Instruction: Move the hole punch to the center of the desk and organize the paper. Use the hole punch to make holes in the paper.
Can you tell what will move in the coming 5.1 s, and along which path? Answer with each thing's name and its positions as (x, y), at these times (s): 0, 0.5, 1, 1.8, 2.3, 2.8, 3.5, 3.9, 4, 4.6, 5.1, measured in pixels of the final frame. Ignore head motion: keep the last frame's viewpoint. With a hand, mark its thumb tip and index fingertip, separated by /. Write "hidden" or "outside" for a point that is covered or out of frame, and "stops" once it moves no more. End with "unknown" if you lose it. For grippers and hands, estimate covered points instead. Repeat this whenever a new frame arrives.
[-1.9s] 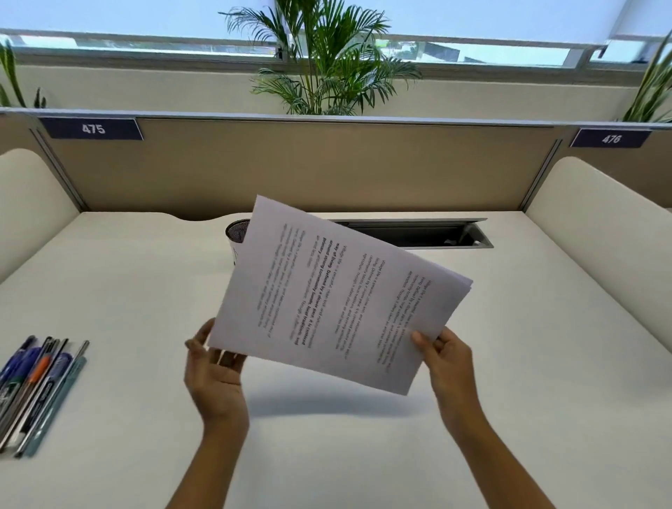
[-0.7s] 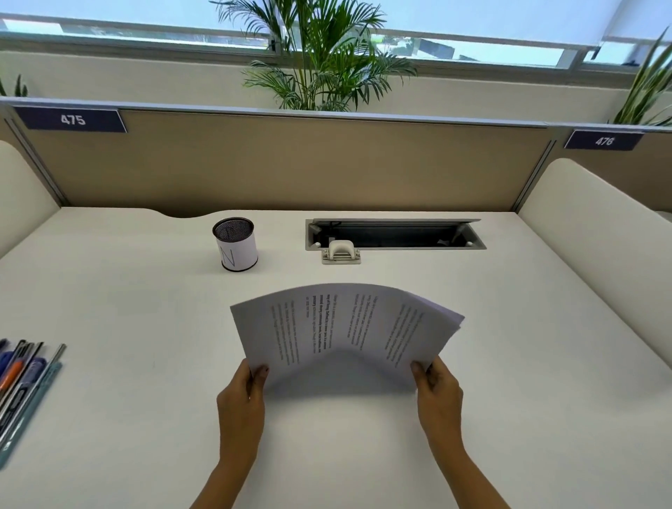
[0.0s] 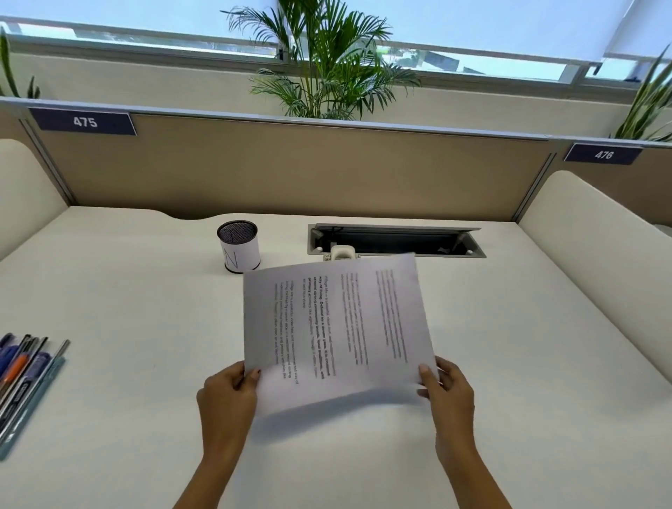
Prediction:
stack of printed paper: (338, 326) (349, 310) (409, 333) (432, 339) (433, 338) (408, 358) (394, 410) (387, 413) (380, 415) (370, 422) (370, 420)
grey metal hole punch: (342, 253) (342, 253) (342, 253) (352, 252) (344, 267) (315, 335) (303, 421) stops
left hand: (252, 372)/(262, 375) (304, 386)/(313, 380) (280, 364)/(294, 349) (339, 249)/(341, 237) (335, 264)/(331, 265) (306, 340)/(305, 338) (293, 414)/(290, 401) stops
right hand: (423, 367)/(428, 358) (374, 361)/(378, 342) (455, 360)/(452, 345) (478, 346)/(479, 335) (477, 347)/(474, 335) (458, 367)/(453, 354) (449, 417)/(442, 402) (441, 416)/(436, 400) (436, 415)/(431, 398) (426, 419)/(421, 402) (428, 420)/(423, 404)

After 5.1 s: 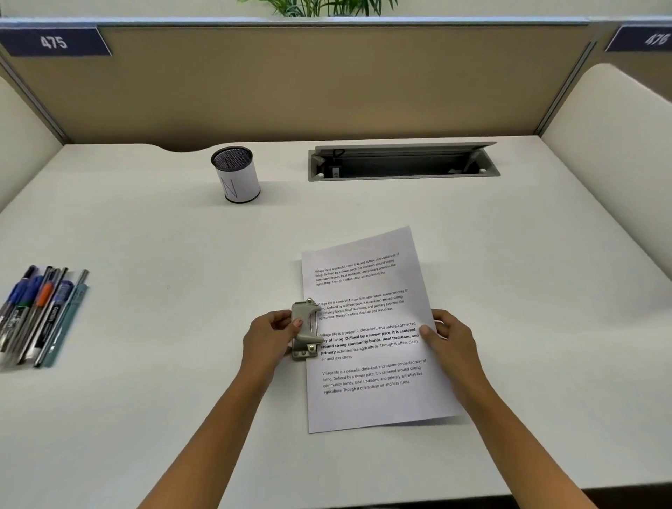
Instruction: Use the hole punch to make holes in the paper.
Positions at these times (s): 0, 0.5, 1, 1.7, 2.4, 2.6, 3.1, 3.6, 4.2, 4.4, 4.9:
left hand: (298, 322)/(291, 314) (297, 321)/(292, 313) (292, 311)/(292, 312) (296, 312)/(294, 314) (264, 272)/(274, 286) (279, 269)/(266, 273) (284, 277)/(257, 274) (282, 282)/(256, 269) (280, 287)/(255, 268) (283, 285)/(255, 268) (278, 288)/(252, 269)

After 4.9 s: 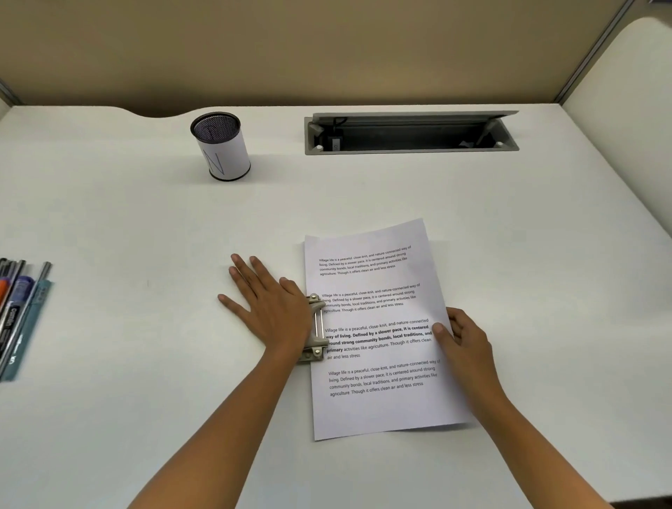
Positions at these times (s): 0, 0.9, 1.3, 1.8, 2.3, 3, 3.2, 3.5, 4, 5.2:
stack of printed paper: (378, 329) (380, 325) (384, 325) (409, 328) (428, 317) (434, 287) (447, 256) (489, 194) (482, 210) (448, 184)
left hand: (276, 283)/(246, 261) (286, 290)/(271, 276) (306, 325)/(298, 304) (300, 324)/(292, 306) (306, 309)/(302, 288) (352, 284)/(353, 278) (361, 263)/(366, 261) (380, 229)/(382, 220) (379, 253)/(395, 243) (345, 220)/(366, 217)
right hand: (439, 327)/(432, 314) (440, 328)/(433, 316) (443, 328)/(439, 314) (467, 336)/(463, 321) (486, 332)/(483, 317) (502, 298)/(500, 287) (511, 279)/(510, 271) (546, 248)/(550, 254) (523, 271)/(524, 277) (504, 265)/(502, 248)

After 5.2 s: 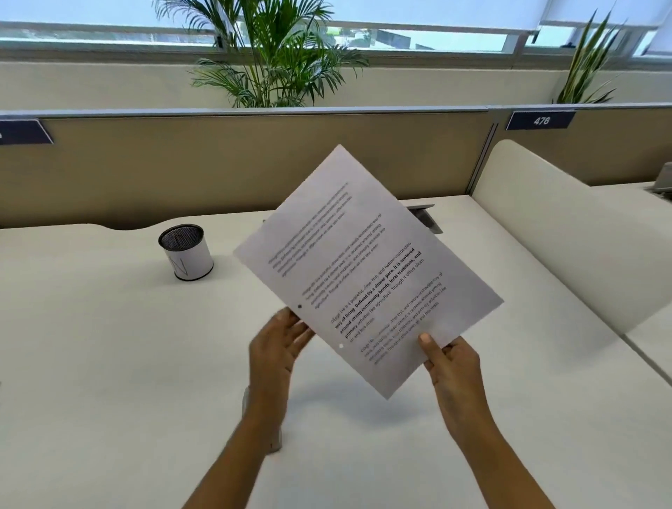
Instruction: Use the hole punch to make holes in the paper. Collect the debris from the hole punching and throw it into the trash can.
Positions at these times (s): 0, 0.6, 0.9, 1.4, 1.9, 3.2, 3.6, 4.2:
stack of printed paper: (365, 273) (397, 281) (383, 309) (385, 305) (388, 299) (489, 261) (485, 269) (480, 267)
left hand: (285, 310)/(304, 305) (299, 313)/(303, 301) (311, 359)/(316, 365) (308, 362)/(310, 372) (307, 349)/(314, 351) (360, 370)/(345, 337) stops
right hand: (422, 334)/(419, 319) (470, 330)/(467, 332) (451, 360)/(448, 364) (451, 363)/(450, 369) (454, 360)/(450, 357) (494, 319)/(502, 312) (494, 327)/(492, 330) (481, 311)/(512, 321)

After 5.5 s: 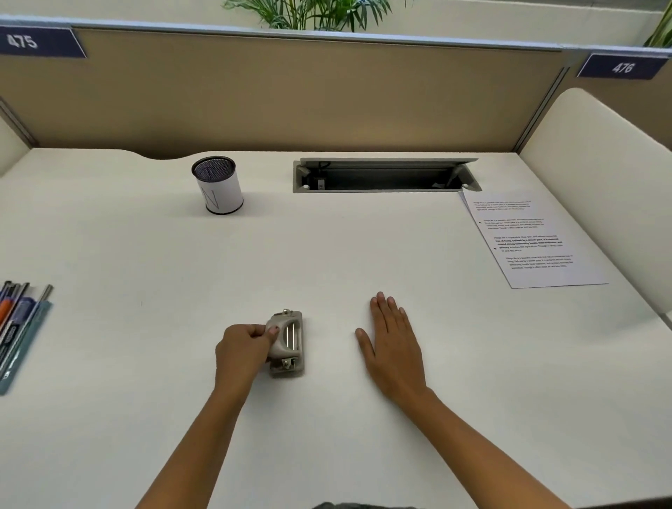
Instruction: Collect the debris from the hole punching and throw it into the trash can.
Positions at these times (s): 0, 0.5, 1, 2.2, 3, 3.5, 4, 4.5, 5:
grey metal hole punch: (286, 342) (221, 350) (220, 357) stops
left hand: (272, 328)/(275, 337) (204, 337)/(208, 347) (206, 336)/(191, 332) (280, 370)/(290, 364) (267, 361)/(273, 358) (269, 361)/(273, 360) (286, 340)/(290, 339) (299, 327)/(300, 329) (288, 331)/(294, 333)
right hand: (363, 330)/(377, 297) (363, 330)/(378, 298) (366, 329)/(377, 299) (299, 317)/(299, 319) (297, 321)/(295, 322) (309, 322)/(305, 332) (354, 330)/(352, 328) (344, 311)/(343, 314) (359, 320)/(362, 322)

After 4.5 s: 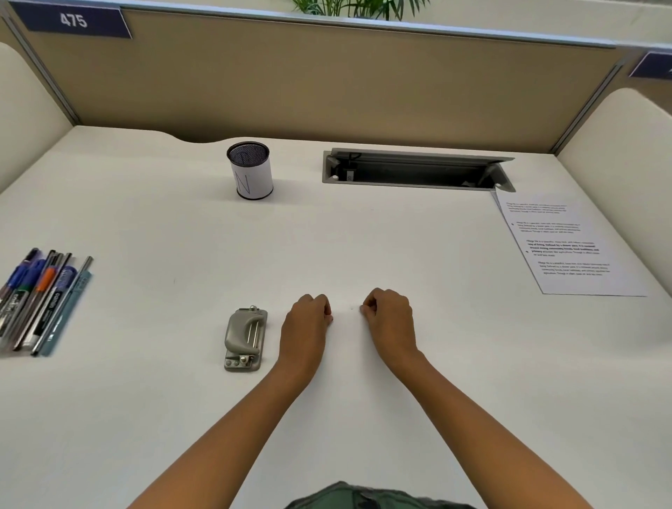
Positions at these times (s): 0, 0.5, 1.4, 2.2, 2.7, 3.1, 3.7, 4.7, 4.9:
left hand: (326, 315)/(327, 317) (314, 318)/(320, 321) (304, 324)/(309, 328) (305, 334)/(313, 338) stops
right hand: (370, 303)/(369, 306) (385, 313)/(389, 315) (363, 300)/(359, 306) (380, 306)/(376, 307) (372, 307)/(370, 309) (370, 310)/(374, 308) (362, 305)/(361, 309) (373, 317)/(371, 319) (371, 313)/(367, 317)

